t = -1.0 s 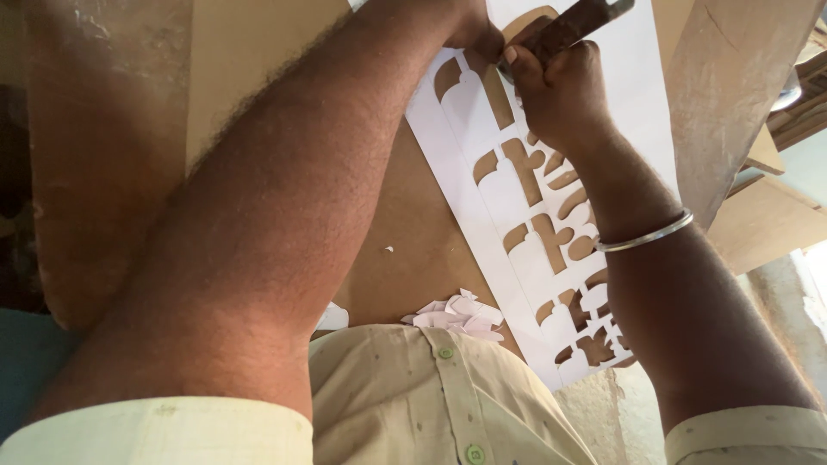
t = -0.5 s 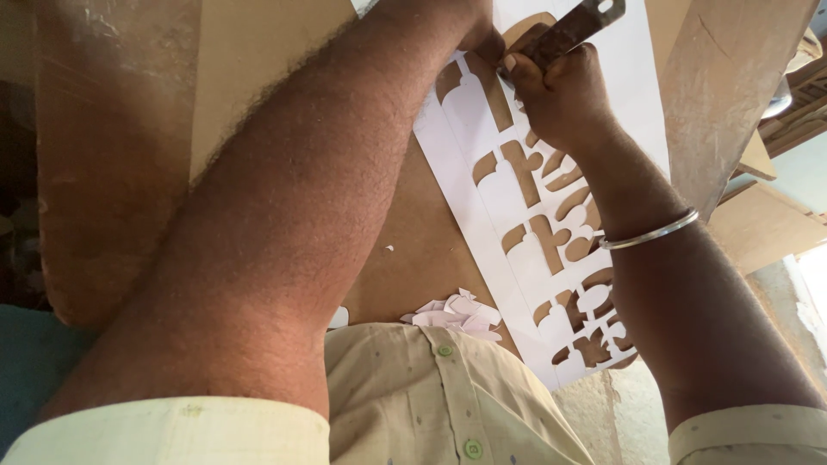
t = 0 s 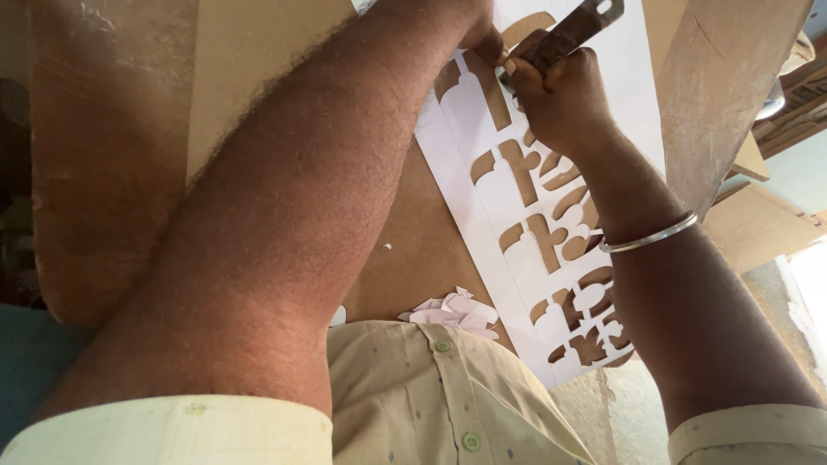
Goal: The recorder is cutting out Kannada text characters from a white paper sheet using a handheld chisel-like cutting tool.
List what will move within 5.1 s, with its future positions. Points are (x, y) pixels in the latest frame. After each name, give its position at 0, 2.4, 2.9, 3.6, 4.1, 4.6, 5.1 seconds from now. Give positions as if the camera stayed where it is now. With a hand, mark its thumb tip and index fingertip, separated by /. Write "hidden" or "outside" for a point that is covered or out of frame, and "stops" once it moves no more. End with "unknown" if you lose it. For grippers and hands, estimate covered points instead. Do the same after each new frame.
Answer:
white paper stencil sheet: hidden hidden (539, 94) (540, 130) (530, 142) stops
flat metal cutting blade: (566, 37) (581, 121) (570, 221) (589, 210) (584, 209) (570, 201) (568, 187)
right hand: (511, 64)/(512, 73) (517, 130)/(512, 137) (541, 184)/(540, 178) (569, 169)/(572, 161) (548, 185)/(541, 181) (535, 182)/(523, 185) (533, 175)/(521, 183)

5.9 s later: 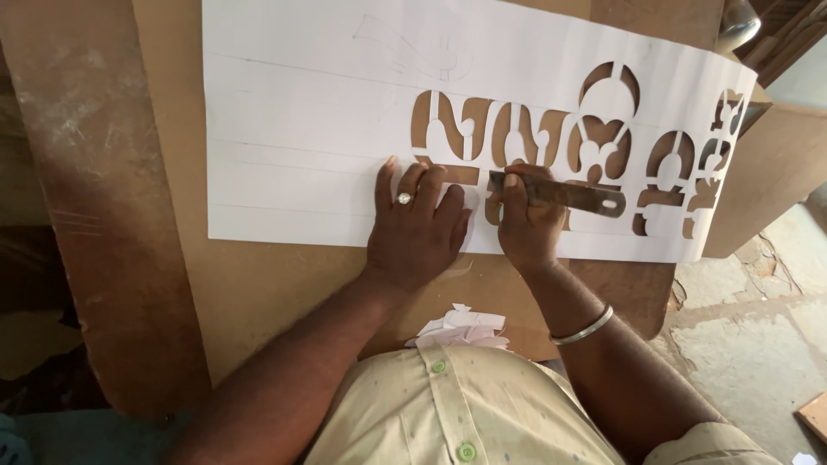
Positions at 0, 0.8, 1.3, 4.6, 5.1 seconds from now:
white paper stencil sheet: (491, 132) (497, 153) (494, 162) (511, 160) (492, 163)
flat metal cutting blade: (558, 192) (565, 219) (597, 263) hidden (697, 289)
left hand: (466, 213)/(451, 188) (452, 264)/(440, 215) (428, 282)/(419, 232) (446, 274)/(439, 224) (438, 271)/(429, 224)
right hand: (512, 179)/(508, 174) (523, 203)/(518, 194) (555, 243)/(553, 234) unknown

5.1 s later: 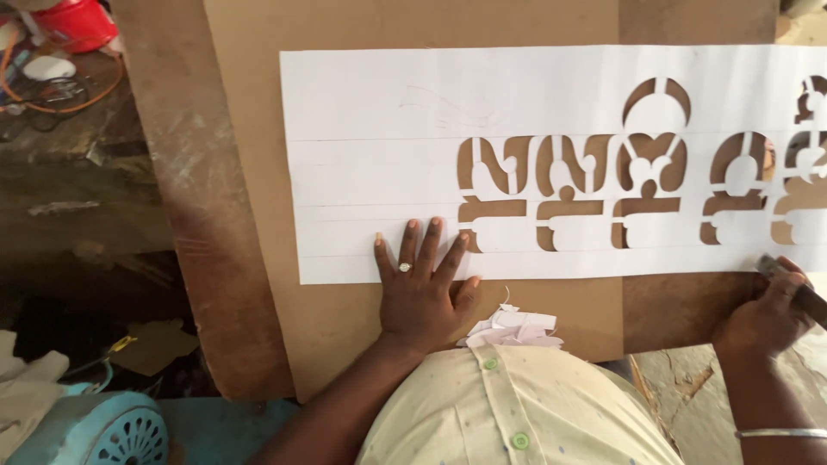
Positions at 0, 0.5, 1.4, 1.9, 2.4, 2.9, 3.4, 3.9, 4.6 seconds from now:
white paper stencil sheet: (535, 165) (530, 162) (532, 162) (561, 168) (551, 210) (528, 228) stops
flat metal cutting blade: (801, 294) (808, 295) (815, 298) (751, 250) (678, 195) (594, 132) (551, 97) (531, 84) (529, 88)
left hand: (475, 279)/(463, 234) (476, 277)/(462, 232) (477, 278)/(463, 234) (480, 282)/(471, 235) (434, 263)/(460, 197) (477, 211)/(474, 144) stops

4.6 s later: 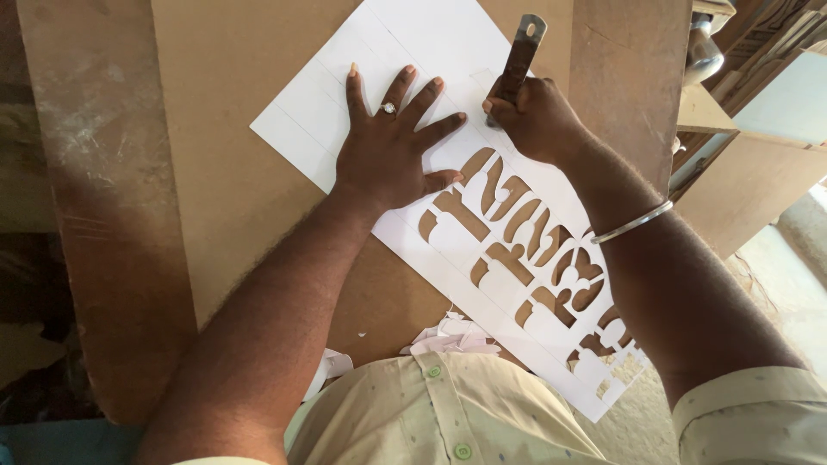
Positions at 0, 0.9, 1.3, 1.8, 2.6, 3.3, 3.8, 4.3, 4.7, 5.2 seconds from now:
white paper stencil sheet: (508, 204) (506, 201) (509, 201) (509, 203) (542, 189) (567, 180) (574, 180) stops
flat metal cutting blade: (516, 68) (529, 64) (522, 57) (542, 72) (565, 95) (548, 155) (543, 143) (534, 145) (543, 150) (535, 146)
left hand: (459, 179)/(460, 114) (458, 177)/(461, 111) (459, 176)/(461, 112) (459, 177)/(459, 111) (484, 255)/(469, 212) (479, 240)/(470, 194) stops
right hand: (488, 105)/(499, 114) (494, 87)/(497, 93) (493, 92)/(499, 99) (501, 106)/(505, 113) (528, 89)/(526, 80) (510, 157)/(502, 164) (508, 153)/(500, 163) (500, 163)/(495, 173) (505, 159)/(493, 170) (500, 156)/(491, 166)

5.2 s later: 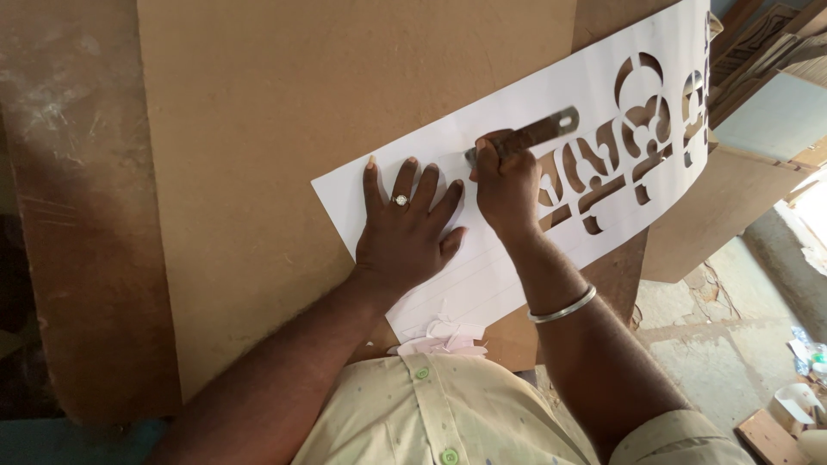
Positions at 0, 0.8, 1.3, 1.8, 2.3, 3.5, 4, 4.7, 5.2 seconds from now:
white paper stencil sheet: (561, 171) (564, 157) (562, 172) (512, 235) (508, 231) (520, 236) stops
flat metal cutting blade: (525, 137) (556, 178) (555, 204) (571, 183) (560, 164) (554, 152) (571, 167) (561, 148) (557, 149)
left hand: (460, 232)/(455, 184) (461, 232)/(454, 184) (471, 210)/(467, 155) (457, 208)/(475, 158) stops
right hand: (488, 144)/(478, 154) (510, 169)/(502, 169) (514, 191)/(507, 186) (525, 178)/(516, 178) (520, 164)/(512, 171) (516, 168)/(512, 171) (528, 167)/(521, 173) (523, 160)/(517, 167) (519, 166)/(515, 176)

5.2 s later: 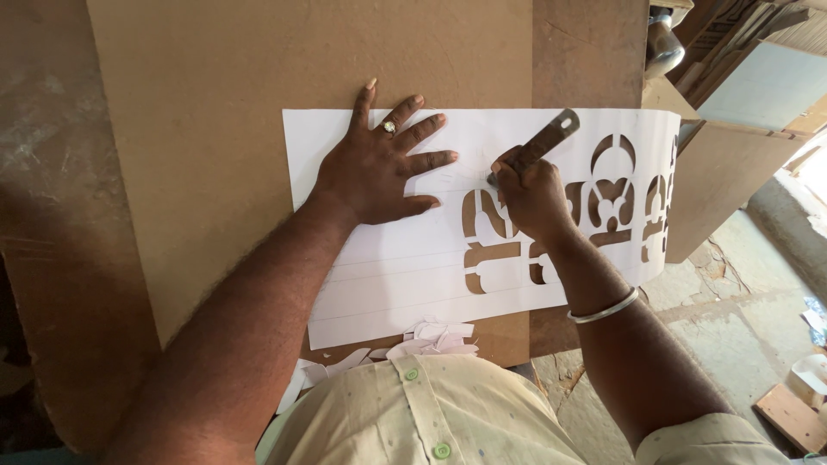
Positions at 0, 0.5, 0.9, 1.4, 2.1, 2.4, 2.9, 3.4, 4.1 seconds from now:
flat metal cutting blade: (535, 147) (540, 130) (536, 131) (529, 121) (549, 134) (545, 131) (535, 121) (534, 120) (537, 133)
right hand: (499, 167)/(497, 177) (497, 138)/(492, 148) (493, 137)/(489, 147) (492, 138)/(489, 148) (507, 139)/(501, 149) (505, 138)/(500, 148) (499, 143)/(497, 151) stops

